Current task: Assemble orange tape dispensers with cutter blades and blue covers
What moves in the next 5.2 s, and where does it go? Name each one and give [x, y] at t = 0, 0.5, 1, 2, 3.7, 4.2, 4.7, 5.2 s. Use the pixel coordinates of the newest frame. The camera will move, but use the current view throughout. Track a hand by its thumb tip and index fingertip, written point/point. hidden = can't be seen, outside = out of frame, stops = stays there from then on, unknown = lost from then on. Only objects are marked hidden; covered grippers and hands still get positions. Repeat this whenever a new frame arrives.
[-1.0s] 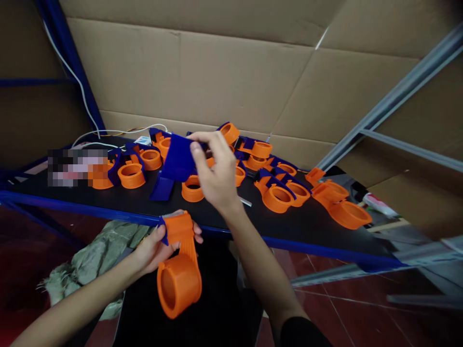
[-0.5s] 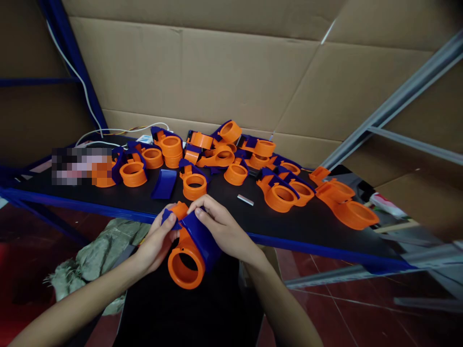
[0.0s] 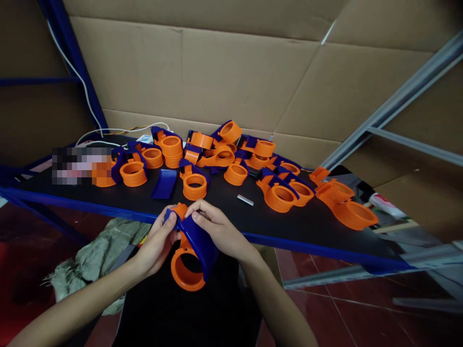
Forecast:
orange tape dispenser body: [187, 254] [191, 253] [183, 255] [174, 226] [280, 168] stops
blue plastic cover: [200, 243] [204, 241] [206, 251] [194, 229] [272, 161] stops
orange tape dispenser body: [331, 189] [331, 189] [331, 189] [331, 189] [331, 189] [322, 187] [308, 183] [285, 177]
left hand: [176, 211]/[182, 208] [183, 223]/[179, 208] [196, 274]/[180, 229] [177, 236]/[161, 202] [199, 228]/[208, 236] [201, 229]/[209, 239] [202, 231]/[210, 240] [195, 235]/[207, 213]
right hand: [192, 214]/[187, 218] [192, 215]/[191, 212] [200, 239]/[201, 226] [190, 250]/[182, 209] [327, 169]/[330, 166] unknown

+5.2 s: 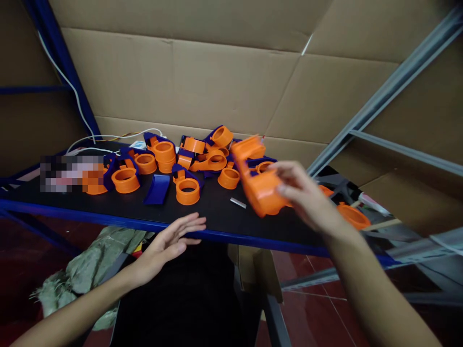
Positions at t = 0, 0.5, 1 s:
orange tape dispenser body: [259, 181] [181, 260] [178, 275]
left hand: [186, 240]/[199, 217] [175, 217]/[188, 209] [187, 228]/[198, 220]
right hand: [272, 185]/[270, 168] [235, 203]/[231, 194] [235, 201]/[237, 204]

